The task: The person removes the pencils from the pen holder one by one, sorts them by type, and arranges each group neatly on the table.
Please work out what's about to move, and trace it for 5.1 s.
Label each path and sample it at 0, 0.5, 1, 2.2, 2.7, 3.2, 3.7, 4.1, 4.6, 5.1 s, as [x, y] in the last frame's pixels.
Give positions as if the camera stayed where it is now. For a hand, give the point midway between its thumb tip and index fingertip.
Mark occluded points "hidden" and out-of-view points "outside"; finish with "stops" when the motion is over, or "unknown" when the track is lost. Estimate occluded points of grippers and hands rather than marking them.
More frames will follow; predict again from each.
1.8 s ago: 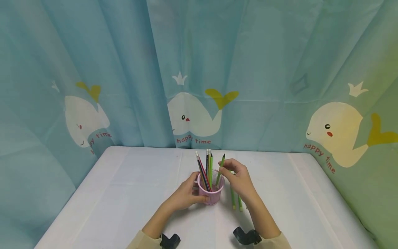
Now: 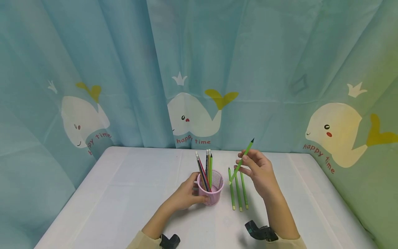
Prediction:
green pencil: hidden hidden [252, 174] [254, 187] [245, 188] stops
right hand: [242, 156] [247, 157] [249, 163] [250, 176] [249, 178] [242, 170] [231, 166] [220, 164] [210, 170] [214, 170]

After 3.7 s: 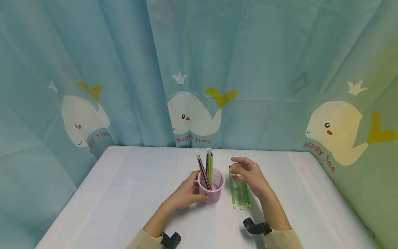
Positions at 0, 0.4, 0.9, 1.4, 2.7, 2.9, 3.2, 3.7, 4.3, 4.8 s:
green pencil: [211, 170] [211, 170] [211, 170] [216, 173] [236, 161] [239, 160] [243, 158] [247, 159] [249, 165] [252, 169]
right hand: [231, 165] [221, 163] [210, 168] [215, 168] [241, 157] [244, 156] [247, 154] [249, 154] [251, 157] [253, 160]

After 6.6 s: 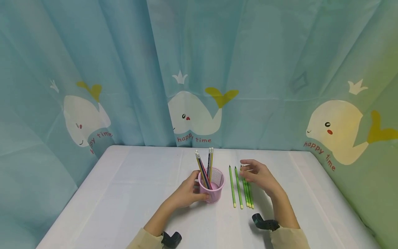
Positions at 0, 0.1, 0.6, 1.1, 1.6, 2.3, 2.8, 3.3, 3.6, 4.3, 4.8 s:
yellow striped pencil: [201, 171] [201, 171] [201, 171] [201, 170] [199, 168] [193, 166] [181, 157] [170, 155] [170, 158] [167, 161] [166, 166]
left hand: [207, 185] [207, 185] [201, 174] [199, 168] [198, 167] [190, 161] [178, 153] [168, 150] [167, 152] [166, 155] [166, 158]
right hand: [240, 169] [233, 171] [212, 184] [210, 183] stops

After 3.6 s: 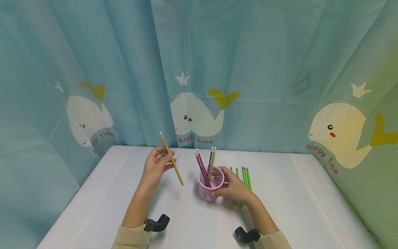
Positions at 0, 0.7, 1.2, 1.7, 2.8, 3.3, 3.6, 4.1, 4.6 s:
yellow striped pencil: [172, 158] [170, 161] [168, 166] [167, 172] [162, 179] [164, 176] [164, 176] [159, 188] [159, 188]
left hand: [169, 153] [168, 156] [168, 159] [168, 163] [165, 172] [165, 176] [166, 176] [175, 166] [193, 167]

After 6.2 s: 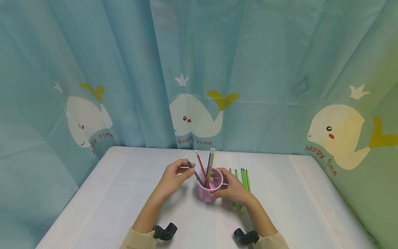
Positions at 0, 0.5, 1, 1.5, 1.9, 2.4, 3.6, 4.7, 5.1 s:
black striped pencil: [195, 172] [192, 171] [189, 169] [184, 166] [176, 163] [172, 165] [159, 173] [154, 175] [153, 178]
left hand: [194, 170] [189, 167] [185, 164] [181, 162] [176, 159] [172, 157] [162, 158] [159, 162] [158, 164]

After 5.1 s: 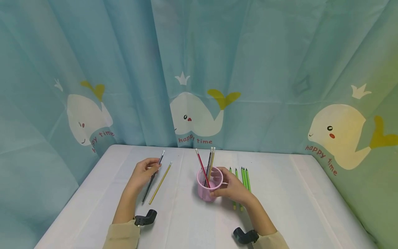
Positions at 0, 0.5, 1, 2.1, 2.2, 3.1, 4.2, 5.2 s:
black striped pencil: [153, 177] [154, 180] [154, 184] hidden hidden [157, 185] [157, 185] hidden
red striped pencil: [203, 168] [203, 168] [203, 168] [203, 168] [203, 168] [203, 168] [197, 173] [189, 167]
left hand: [158, 163] [159, 169] [160, 172] [174, 159] [177, 159] [196, 166] [195, 166] [182, 156]

